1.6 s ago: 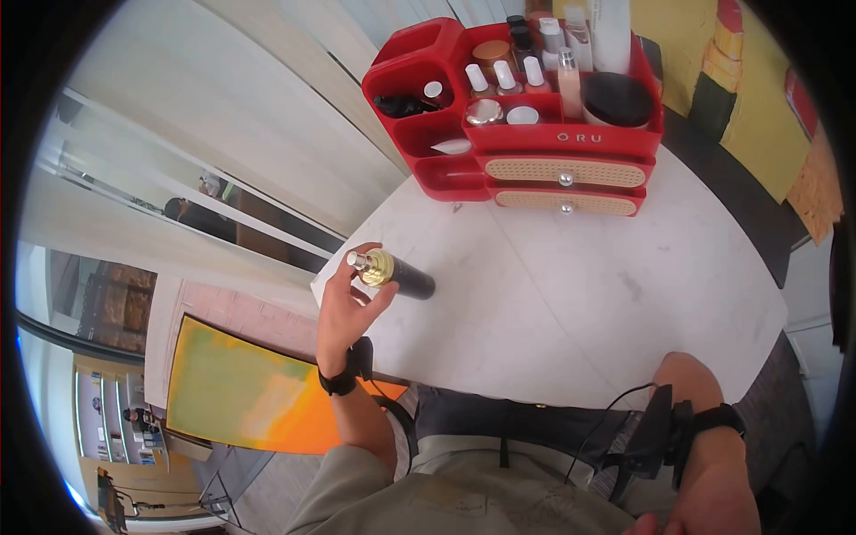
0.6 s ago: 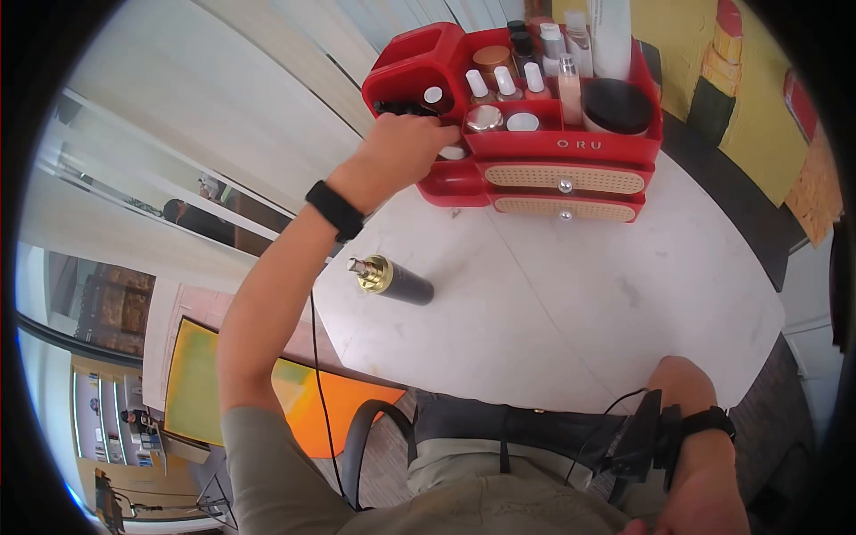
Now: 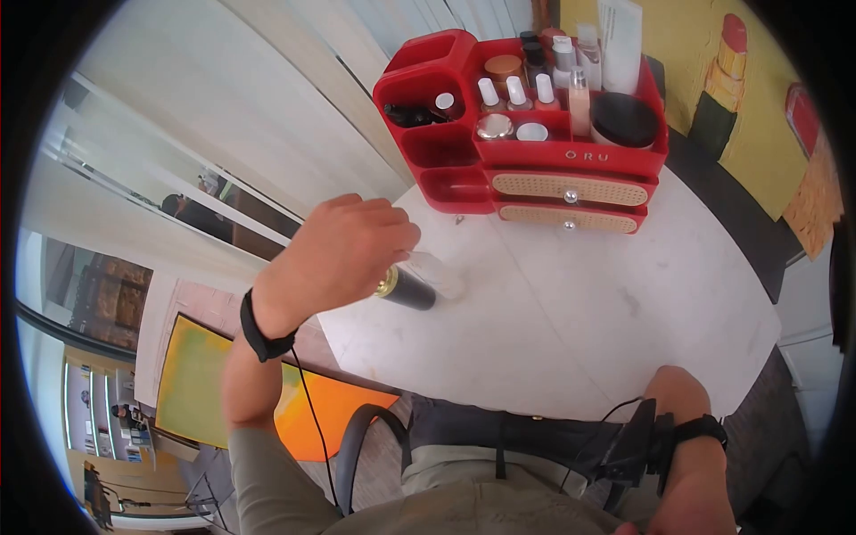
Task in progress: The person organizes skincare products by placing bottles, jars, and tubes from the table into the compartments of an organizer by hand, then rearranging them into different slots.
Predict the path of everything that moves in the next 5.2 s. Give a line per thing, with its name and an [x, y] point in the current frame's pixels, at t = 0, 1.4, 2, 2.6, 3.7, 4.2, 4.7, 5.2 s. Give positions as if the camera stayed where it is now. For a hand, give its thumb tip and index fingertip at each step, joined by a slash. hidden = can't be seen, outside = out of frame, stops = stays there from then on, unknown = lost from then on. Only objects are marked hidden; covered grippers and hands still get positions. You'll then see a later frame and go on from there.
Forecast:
slim white bottle: [432, 272] [441, 293] stops
black pump bottle with label: [409, 115] [409, 113] [423, 108] [400, 92] [405, 255] stops
frosted bottle with silver cap: [447, 104] [447, 104] [447, 104] [447, 104] [447, 104] [443, 102] [418, 176] [432, 240]
left hand: [395, 252]/[391, 248] [386, 127]/[394, 102] [409, 118]/[400, 108] [353, 89]/[356, 76] [391, 187]/[388, 154] [445, 107]/[443, 96] [364, 143]/[384, 117] [407, 225]/[416, 210]

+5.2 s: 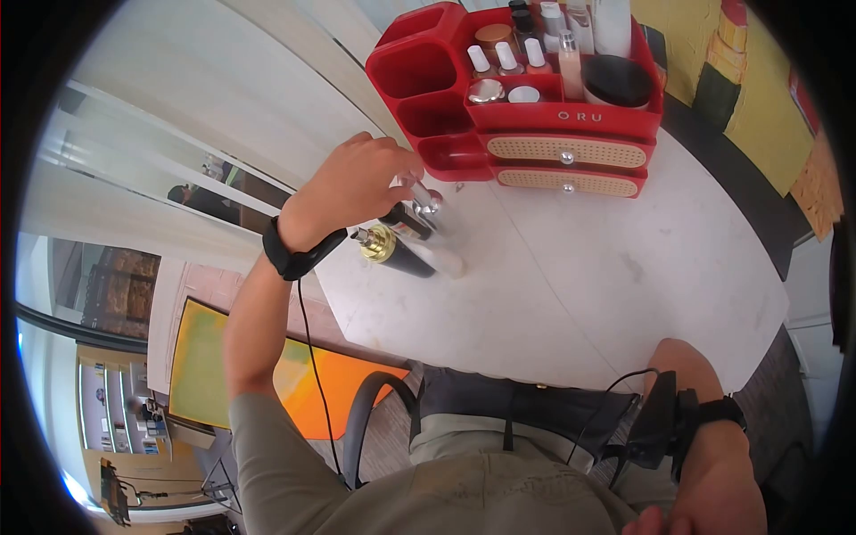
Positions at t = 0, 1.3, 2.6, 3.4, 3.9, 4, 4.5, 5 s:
small jar with white lid: [523, 95] [523, 95] [523, 95] [513, 75] [517, 172] [517, 194] [510, 304] [510, 304]
left hand: [403, 190]/[412, 176] [500, 91]/[497, 64] unknown

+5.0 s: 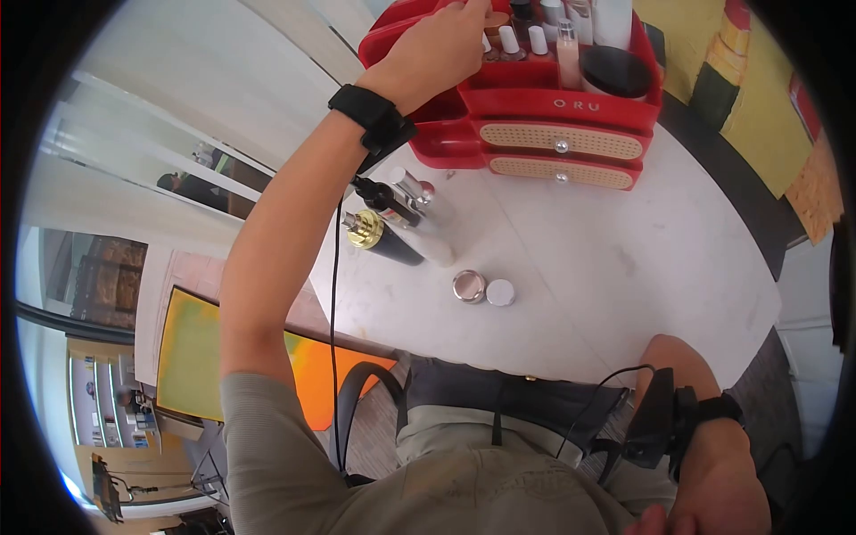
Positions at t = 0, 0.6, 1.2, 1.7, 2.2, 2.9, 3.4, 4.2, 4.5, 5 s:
yellow nail polish with white cap: [487, 48] [467, 54] [469, 256] stops
clear nail polish with white cap: [511, 45] [511, 45] [511, 45] [510, 45] [493, 38] [497, 265] stops
pink nail polish with white cap: [539, 43] [539, 43] [539, 43] [539, 43] [539, 43] [539, 43] [539, 43] [540, 158] [533, 208] [522, 268]
left hand: [470, 40]/[486, 26] [442, 44]/[455, 27] [455, 252]/[457, 244] [503, 27]/[517, 11] [485, 21]/[501, 19] [482, 261]/[486, 252] [528, 79]/[527, 58] [536, 159]/[543, 150] [515, 262]/[521, 258] [520, 150]/[516, 132]
right hand: outside outside/[627, 531] outside outside [657, 528]/[649, 533] [681, 502]/[664, 500] outside outside outside outside/[649, 530]

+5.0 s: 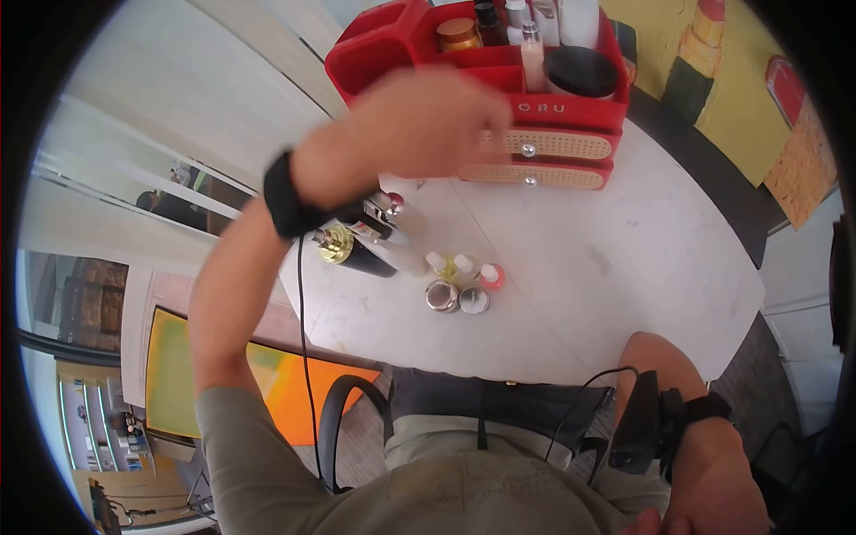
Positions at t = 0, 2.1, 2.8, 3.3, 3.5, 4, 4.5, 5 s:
dark brown bottle with black cap: [490, 25] hidden [477, 66] [480, 248] stops
yellow oil bottle with black cap: hidden [494, 19] [494, 19] [494, 19] [494, 19] [486, 22] [474, 77] [481, 230]
left hand: [484, 157]/[480, 139] [484, 60]/[473, 47] [452, 61]/[454, 41] [462, 246]/[471, 227] [485, 174]/[478, 158] [475, 10]/outside [452, 61]/[470, 47] [462, 225]/[470, 217]
right hand: outside/[633, 533] [618, 511]/[624, 508] outside outside outside [636, 522]/[672, 518] outside/[653, 533] outside

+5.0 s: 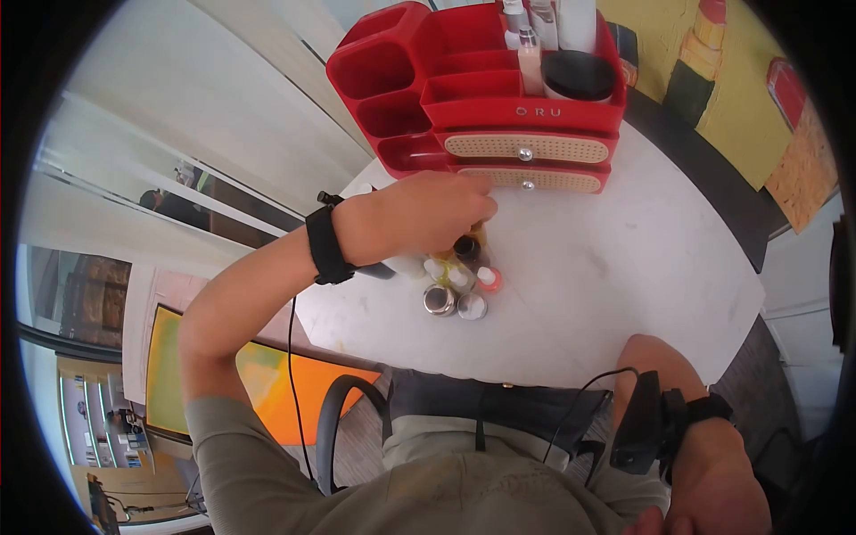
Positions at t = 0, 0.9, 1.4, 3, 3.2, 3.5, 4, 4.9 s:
white bottle with small cap: [515, 21] [510, 18] [490, 5] [502, 246] stops
coral pink bottle: hidden hidden [517, 26] [509, 32] [501, 23] [481, 3] [506, 219] [491, 213]
left hand: [460, 227]/[468, 220] [504, 16]/[512, 2] outside [503, 19]/[511, 5] unknown
right hand: outside outside [644, 531]/[664, 529] outside unknown

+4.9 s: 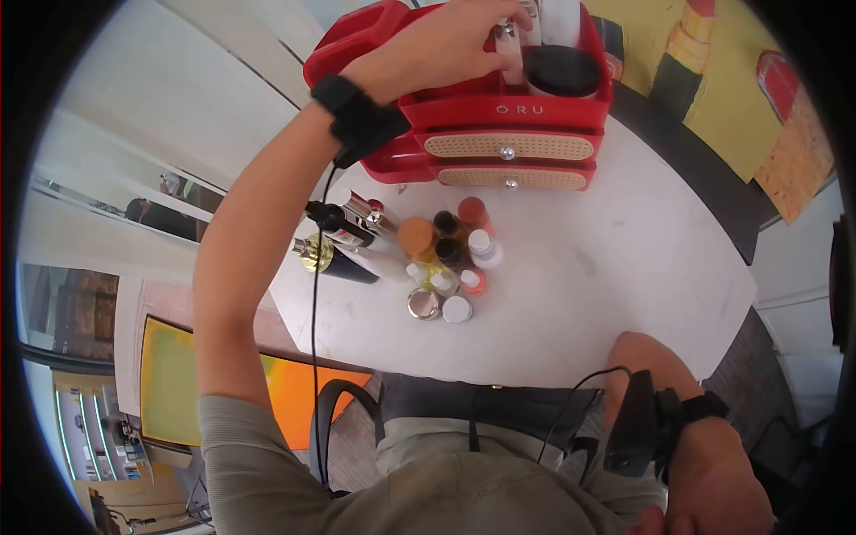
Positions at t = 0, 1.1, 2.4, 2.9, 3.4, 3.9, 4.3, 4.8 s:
beige foundation bottle: [510, 53] hidden [518, 313] [518, 313] hidden hidden hidden [517, 309]
large jar with black lid: [560, 71] [560, 71] [575, 64] [598, 88] [568, 332] [563, 322] stops
left hand: [509, 53]/[525, 30] [509, 322]/[529, 312] [595, 89]/[562, 50] [605, 135]/[605, 67] [538, 347]/[588, 327] [520, 337]/[592, 300] [481, 350]/[537, 303] [515, 340]/[524, 273]
right hand: [624, 497]/[650, 520] outside outside outside outside [610, 531]/outside outside outside/[629, 515]

